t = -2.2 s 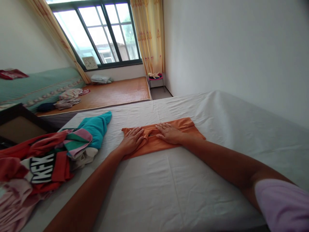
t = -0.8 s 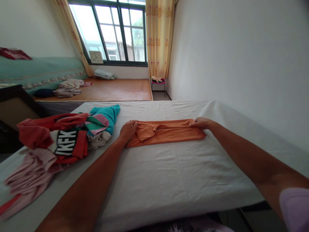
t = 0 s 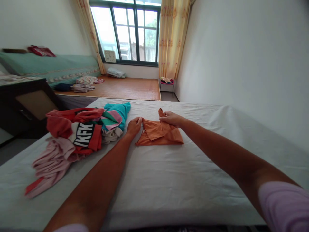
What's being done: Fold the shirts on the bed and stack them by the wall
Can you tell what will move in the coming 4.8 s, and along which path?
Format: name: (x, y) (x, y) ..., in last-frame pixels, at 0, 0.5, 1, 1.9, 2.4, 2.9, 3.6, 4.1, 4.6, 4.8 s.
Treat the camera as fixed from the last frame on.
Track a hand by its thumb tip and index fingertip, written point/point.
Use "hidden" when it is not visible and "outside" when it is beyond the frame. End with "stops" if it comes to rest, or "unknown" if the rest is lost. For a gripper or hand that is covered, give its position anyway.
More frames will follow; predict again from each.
plain orange shirt: (160, 133) (158, 133) (162, 133) (161, 131) (234, 107) (248, 129) stops
coral red printed T-shirt: (77, 130) (77, 130) (77, 130) (77, 130) (77, 130) (77, 130) (60, 123) (115, 115) (167, 132) (191, 126)
left hand: (141, 118)/(144, 120) (147, 119)/(151, 116) (158, 131)/(155, 124) (155, 126)/(154, 121) (151, 125)/(150, 122) (151, 129)/(152, 126) (99, 112)/(100, 108) (147, 93)/(146, 92) (206, 130)/(213, 126) (165, 123)/(169, 120)
right hand: (158, 121)/(162, 120) (161, 117)/(158, 119) (166, 125)/(165, 121) (167, 122)/(166, 119) (243, 106)/(242, 104) (267, 127)/(283, 118) (177, 137)/(170, 136) (177, 135)/(171, 134) (190, 118)/(188, 118) (202, 113)/(204, 112)

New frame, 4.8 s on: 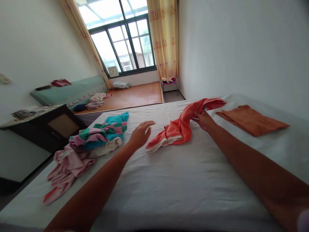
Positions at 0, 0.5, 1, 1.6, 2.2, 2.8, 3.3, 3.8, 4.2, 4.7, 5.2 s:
coral red printed T-shirt: (181, 127) (181, 127) (166, 117) (168, 134) (166, 138) (162, 137) (161, 136) (161, 142) (162, 148) (166, 153) (161, 138)
left hand: (150, 130)/(156, 126) (150, 133)/(151, 131) (137, 102)/(137, 100) (122, 140)/(130, 137) (136, 138)/(140, 135) (136, 127)/(137, 125) (139, 141)/(143, 137) (131, 162)/(131, 160) (136, 130)/(137, 128) (137, 125)/(139, 122) (139, 123)/(140, 120)
right hand: (191, 111)/(194, 110) (189, 113)/(190, 110) (202, 104)/(204, 103) (207, 119)/(206, 117) (201, 124)/(196, 125) (187, 112)/(186, 110) (182, 133)/(181, 129) (201, 157)/(194, 157) (185, 116)/(187, 119) (177, 114)/(179, 112) (177, 107)/(178, 105)

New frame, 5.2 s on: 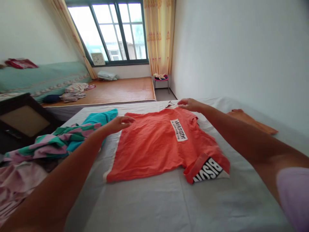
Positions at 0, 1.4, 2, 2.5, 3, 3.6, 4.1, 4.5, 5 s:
coral red printed T-shirt: (159, 143) (164, 146) (164, 132) (167, 135) (166, 136) stops
left hand: (133, 124)/(134, 121) (116, 175)/(119, 172) (129, 133)/(127, 127) (128, 146)/(129, 142) unknown

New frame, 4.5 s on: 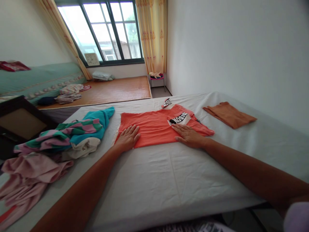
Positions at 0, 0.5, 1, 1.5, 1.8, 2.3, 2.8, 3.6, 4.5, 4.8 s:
left hand: (139, 135)/(139, 127) (139, 135)/(136, 127) (137, 133)/(136, 128) (126, 116)/(124, 112) (127, 116)/(128, 115) (124, 133)/(127, 133) (123, 134)/(128, 128) (120, 123)/(121, 121) (135, 121)/(138, 118) (148, 132)/(149, 127)
right hand: (176, 138)/(172, 127) (194, 128)/(192, 121) (179, 113)/(178, 113) (173, 104)/(176, 102) (169, 106)/(171, 105) (192, 120)/(186, 116) (186, 114)/(190, 110) (192, 116)/(189, 111) (181, 113)/(178, 110) unknown

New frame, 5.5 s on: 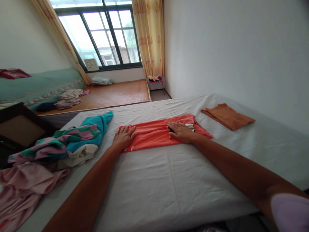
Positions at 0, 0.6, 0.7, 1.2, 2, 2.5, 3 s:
coral red printed T-shirt: (158, 133) (158, 133) (158, 133) (159, 134) (162, 134) (186, 129) (188, 128)
left hand: (136, 134)/(134, 127) (133, 133)/(132, 127) (133, 133)/(132, 127) (123, 131)/(122, 127) (131, 121)/(128, 115) (189, 114)/(186, 106) (171, 124)/(172, 119)
right hand: (170, 133)/(167, 125) (188, 120)/(188, 115) (185, 121)/(184, 115) (190, 120)/(191, 117) (202, 113)/(198, 109) (203, 114)/(199, 111) (177, 121)/(171, 116)

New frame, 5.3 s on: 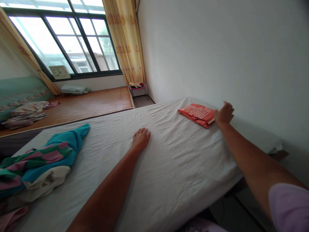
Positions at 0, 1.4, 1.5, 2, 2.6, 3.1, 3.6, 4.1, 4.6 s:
pink and green striped shirt: (34, 162) (9, 179) (14, 178) (115, 132) (136, 138) (139, 139) (144, 138) (144, 141) (143, 141)
left hand: (150, 133)/(148, 130) outside/(6, 178) outside/(8, 177) (105, 97)/(105, 100) (117, 146)/(119, 140) (127, 133)/(129, 135) (108, 126)/(112, 131) (115, 147)/(123, 144) (119, 145)/(120, 143)
right hand: (213, 111)/(221, 104) (146, 146)/(142, 144) (146, 147)/(141, 144) (149, 132)/(146, 132) (157, 128)/(152, 124) (154, 140)/(148, 130) (161, 114)/(161, 114) (161, 123)/(159, 119) (160, 121)/(161, 121)

